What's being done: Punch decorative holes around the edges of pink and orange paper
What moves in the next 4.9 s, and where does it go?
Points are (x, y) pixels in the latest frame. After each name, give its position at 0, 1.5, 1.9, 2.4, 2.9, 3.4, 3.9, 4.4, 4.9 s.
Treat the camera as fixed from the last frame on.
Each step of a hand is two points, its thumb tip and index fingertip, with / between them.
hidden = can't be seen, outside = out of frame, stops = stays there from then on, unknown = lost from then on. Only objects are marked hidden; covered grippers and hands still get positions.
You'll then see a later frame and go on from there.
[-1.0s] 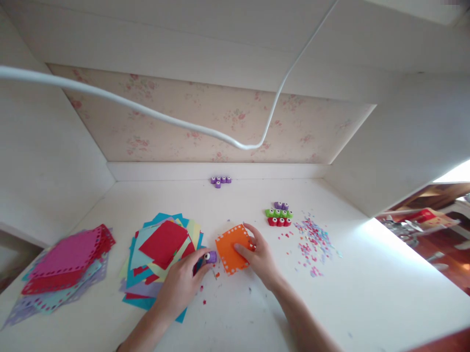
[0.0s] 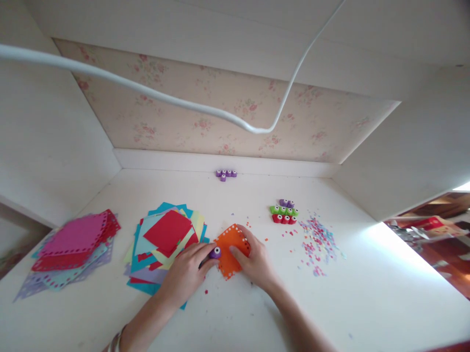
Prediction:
orange paper square with punched edges: (234, 250) (232, 255) (232, 256) (233, 256) (233, 256) (234, 259) stops
small purple craft punch: (215, 253) (218, 255) (218, 256) (218, 257) (218, 255) (212, 252) (222, 260) (269, 199) (275, 200)
left hand: (216, 258)/(218, 245) (215, 259)/(221, 249) (216, 258)/(221, 249) (219, 249)/(223, 253) (217, 256)/(217, 254) (214, 245)/(214, 248) (217, 262)/(223, 254) (214, 261)/(217, 250) (212, 259)/(218, 250)
right hand: (236, 248)/(237, 226) (235, 255)/(231, 248) (235, 256)/(231, 250) (236, 256)/(232, 250) (235, 257)/(232, 250) (240, 259)/(234, 250) (225, 264)/(215, 247) (270, 197)/(269, 194) (276, 199)/(278, 200)

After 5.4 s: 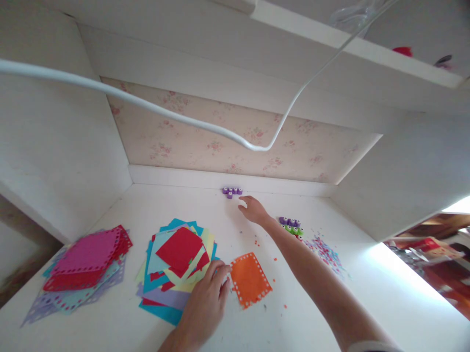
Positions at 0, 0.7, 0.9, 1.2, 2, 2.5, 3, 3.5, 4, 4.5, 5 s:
small purple craft punch: (229, 196) (226, 235) (227, 268) (228, 279) (228, 276) (227, 274) (227, 274) (227, 274) (229, 276) stops
left hand: (226, 280)/(234, 273) (219, 266)/(221, 258) (226, 276)/(228, 257) (227, 284)/(234, 274) (231, 282)/(232, 271) (229, 280)/(229, 268) (228, 280)/(229, 270) (228, 280)/(230, 270) (232, 282)/(233, 271) stops
right hand: (241, 206)/(239, 198) (230, 239)/(223, 223) (232, 274)/(222, 247) (244, 281)/(236, 255) (257, 267)/(252, 260) (256, 265)/(256, 250) (255, 264)/(256, 250) (256, 264)/(256, 249) (252, 270)/(252, 251) (253, 283)/(243, 267) (250, 283)/(243, 271)

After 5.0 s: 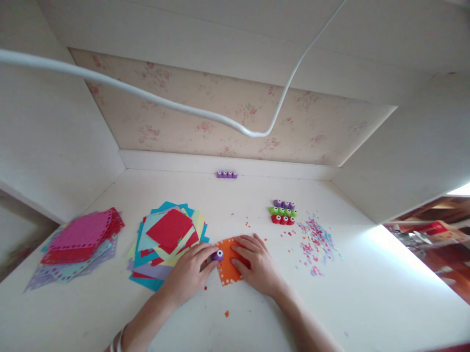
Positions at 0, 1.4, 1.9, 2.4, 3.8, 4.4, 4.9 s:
small purple craft punch: (217, 255) (219, 256) (210, 252) (216, 255) (275, 198) (272, 202) (272, 202)
left hand: (215, 260)/(220, 250) (219, 250)/(217, 255) (214, 252)/(216, 247) (214, 260)/(217, 241) (213, 261)/(219, 258) stops
right hand: (236, 260)/(229, 249) (235, 261)/(230, 251) (238, 259)/(231, 250) (231, 261)/(225, 246) (274, 198)/(273, 199) (236, 188)/(239, 182) (223, 178)/(226, 173)

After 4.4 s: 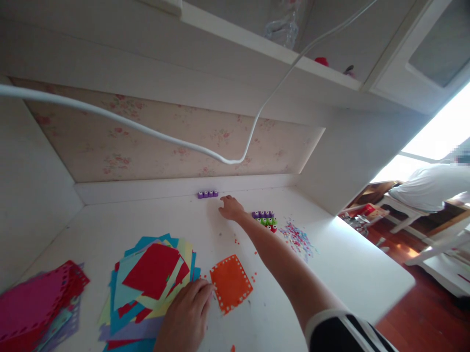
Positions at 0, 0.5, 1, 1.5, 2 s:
small purple craft punch: (211, 194) (211, 193) (207, 214) (215, 284) (208, 278)
left hand: (206, 295)/(217, 289) (208, 296)/(218, 289) (207, 288)/(212, 280) (213, 287)/(213, 274) (207, 284)/(206, 267)
right hand: (220, 208)/(222, 201) (206, 199)/(208, 194) (210, 215)/(208, 206) (222, 287)/(217, 262) (230, 265)/(228, 254)

